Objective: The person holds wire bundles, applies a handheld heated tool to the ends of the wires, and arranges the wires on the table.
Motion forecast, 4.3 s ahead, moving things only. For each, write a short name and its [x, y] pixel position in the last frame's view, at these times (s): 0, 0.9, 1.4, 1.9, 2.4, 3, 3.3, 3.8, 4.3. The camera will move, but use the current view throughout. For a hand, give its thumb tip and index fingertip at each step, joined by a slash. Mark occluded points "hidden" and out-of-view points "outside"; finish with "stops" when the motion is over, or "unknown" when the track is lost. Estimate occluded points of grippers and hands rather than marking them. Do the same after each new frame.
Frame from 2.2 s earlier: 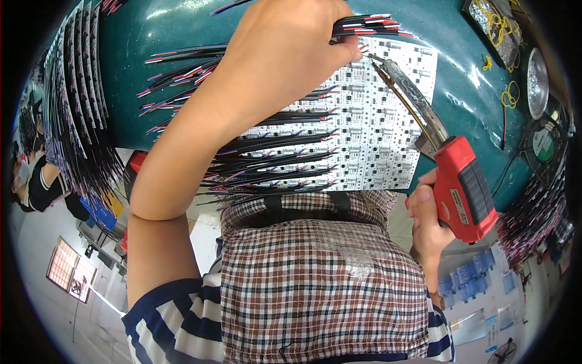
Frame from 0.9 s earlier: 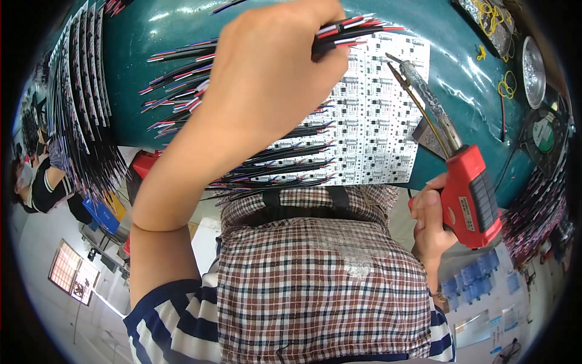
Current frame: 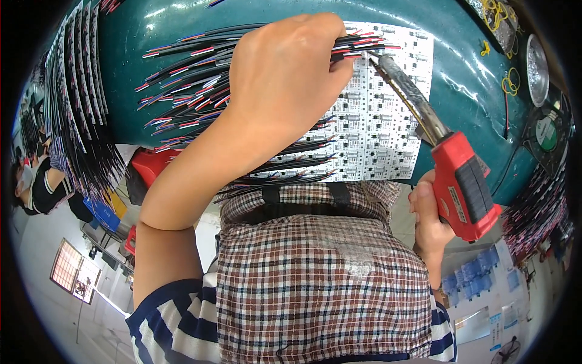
red soldering gun: [456, 168] [456, 169] [454, 173] [460, 179] [450, 175] [452, 179] [448, 175] [458, 181] [459, 189]
bundle of black wires: [347, 45] [346, 42] [344, 41] [346, 40] [342, 36] [341, 34] [342, 34] [344, 32] hidden
left hand: [349, 57]/[328, 43] [349, 57]/[326, 39] [348, 57]/[328, 42] [346, 55]/[329, 47] [352, 50]/[329, 40] [354, 49]/[332, 40] [356, 50]/[334, 39] [356, 45]/[336, 35] [334, 2]/outside
right hand: [418, 183]/[431, 167] [415, 183]/[426, 170] [412, 189]/[420, 180] [415, 190]/[425, 178] [411, 188]/[421, 177] [411, 189]/[422, 180] [410, 187]/[418, 182] [417, 190]/[425, 183] [418, 196]/[426, 188]

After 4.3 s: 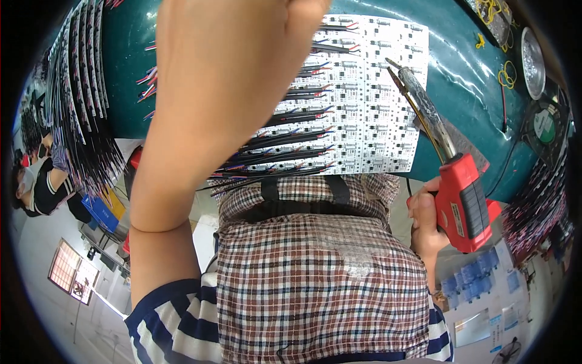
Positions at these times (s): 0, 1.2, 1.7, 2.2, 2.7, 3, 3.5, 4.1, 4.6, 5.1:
red soldering gun: [459, 186] [449, 179] [440, 176] [445, 183] [438, 182] [441, 181] [449, 183] [454, 191] [444, 190] [434, 180]
bundle of black wires: hidden [348, 58] [345, 54] [350, 49] [350, 54] [352, 54] [351, 52] [344, 28] [343, 80] [342, 78]
left hand: outside [343, 70]/[335, 59] [344, 67]/[335, 57] [349, 65]/[334, 54] [348, 69]/[331, 56] [348, 69]/[329, 58] [349, 67]/[333, 54] [351, 46]/[346, 25] [339, 86]/[333, 73] [341, 84]/[330, 74]
right hand: [418, 193]/[426, 185] [406, 189]/[416, 179] [404, 189]/[413, 181] [405, 193]/[413, 186] [403, 194]/[411, 188] [403, 192]/[412, 181] [409, 192]/[416, 189] [414, 197]/[419, 196] [403, 201]/[412, 188] [398, 194]/[407, 185]

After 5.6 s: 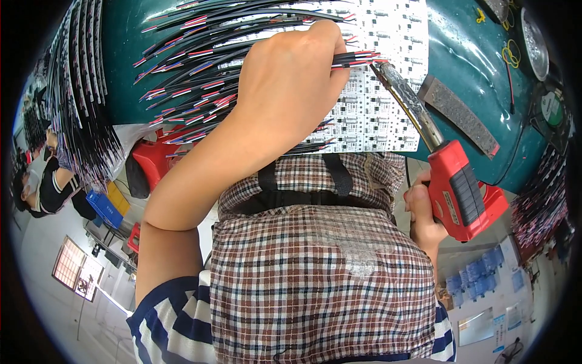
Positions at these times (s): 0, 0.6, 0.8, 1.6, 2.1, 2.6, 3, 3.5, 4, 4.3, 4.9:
red soldering gun: [452, 173] [442, 171] [449, 175] [450, 181] [458, 180] [452, 185] [449, 182] [446, 180] [438, 173] [437, 171] [440, 178]
bundle of black wires: [345, 59] [344, 48] [345, 48] [347, 42] [337, 34] [337, 64] [335, 68] [341, 63] stops
left hand: [342, 66]/[328, 53] [347, 61]/[333, 48] [347, 61]/[334, 46] [343, 61]/[332, 47] [350, 53]/[336, 41] [347, 73]/[333, 55] [346, 72]/[337, 56] [341, 74]/[332, 57] [345, 72]/[333, 58] stops
right hand: [410, 186]/[418, 177] [407, 184]/[414, 180] [408, 187]/[415, 181] [409, 190]/[416, 183] [419, 187]/[424, 184] [413, 193]/[419, 190] [410, 191]/[417, 188] [406, 191]/[416, 179] [401, 187]/[409, 178] [401, 185]/[408, 179] [403, 189]/[410, 183]

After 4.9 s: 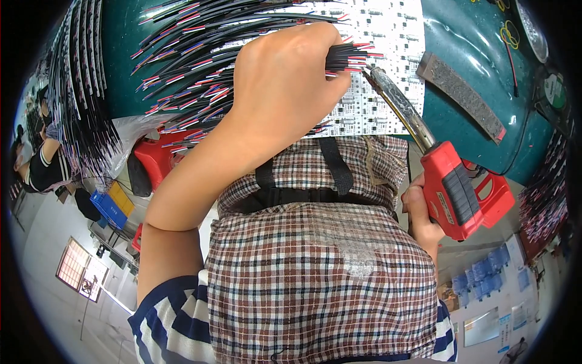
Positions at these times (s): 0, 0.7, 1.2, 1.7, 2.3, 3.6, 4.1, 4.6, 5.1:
red soldering gun: [445, 174] [444, 177] [440, 174] [455, 180] [450, 183] [443, 174] [447, 177] [440, 173] [441, 177]
bundle of black wires: [340, 56] [341, 56] [341, 55] [340, 49] [337, 83] [335, 67] [337, 64] [337, 51] [339, 48]
left hand: [345, 67]/[332, 51] [346, 67]/[334, 50] [345, 65]/[334, 49] [346, 58]/[338, 46] [340, 82]/[335, 69] [341, 72]/[326, 60] [344, 72]/[329, 58] [348, 66]/[328, 54] [351, 63]/[328, 53]

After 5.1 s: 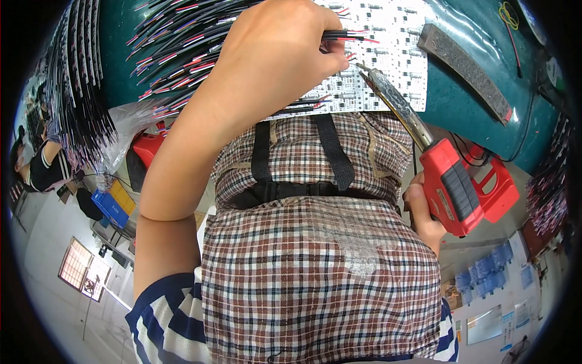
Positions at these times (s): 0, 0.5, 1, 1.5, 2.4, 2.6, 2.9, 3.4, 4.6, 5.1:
red soldering gun: [445, 171] [447, 169] [456, 172] [474, 176] [474, 175] [467, 175] [456, 179] [440, 167] [440, 170] [443, 176]
bundle of black wires: [336, 35] [338, 37] [337, 35] [299, 7] outside outside [335, 44] [333, 49] [333, 47] [336, 43]
left hand: [348, 50]/[324, 41] [349, 51]/[326, 40] [347, 53]/[331, 40] outside outside outside [338, 56]/[329, 39] [338, 65]/[321, 58] [337, 64]/[321, 61] [339, 63]/[325, 54]
right hand: [406, 185]/[415, 179] [407, 182]/[416, 177] [414, 184]/[422, 179] [435, 179]/[440, 170] [435, 178]/[441, 168] [429, 180]/[436, 169] [419, 188]/[427, 175] [402, 183]/[413, 167] [405, 183]/[411, 179] [406, 188]/[414, 175]

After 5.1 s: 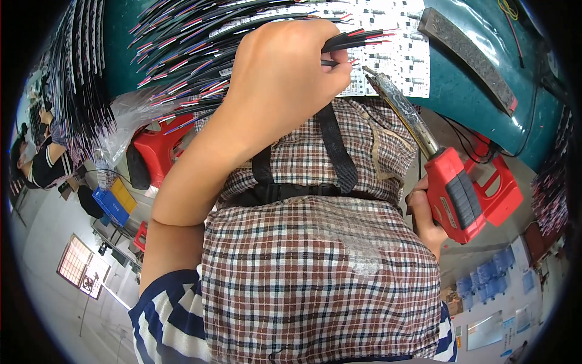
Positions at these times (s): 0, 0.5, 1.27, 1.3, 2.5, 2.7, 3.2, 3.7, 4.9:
red soldering gun: [447, 179] [448, 180] [458, 188] [458, 189] [446, 184] [442, 181] [444, 186] [445, 187] [460, 188]
bundle of black wires: [340, 42] [339, 44] [340, 58] [339, 64] [341, 69] [337, 68] [339, 69] [336, 64] [348, 66]
left hand: [343, 62]/[328, 53] [341, 63]/[326, 54] [351, 63]/[337, 44] [350, 71]/[337, 55] [343, 79]/[331, 70] [341, 81]/[329, 70] [340, 82]/[330, 72] [341, 79]/[332, 65] [340, 78]/[327, 72]
right hand: [410, 191]/[419, 178] [410, 189]/[418, 185] [420, 196]/[425, 193] [419, 197]/[424, 192] [409, 197]/[419, 182] [409, 195]/[417, 182] [411, 196]/[417, 192] [406, 201]/[413, 188] [421, 192]/[426, 188]

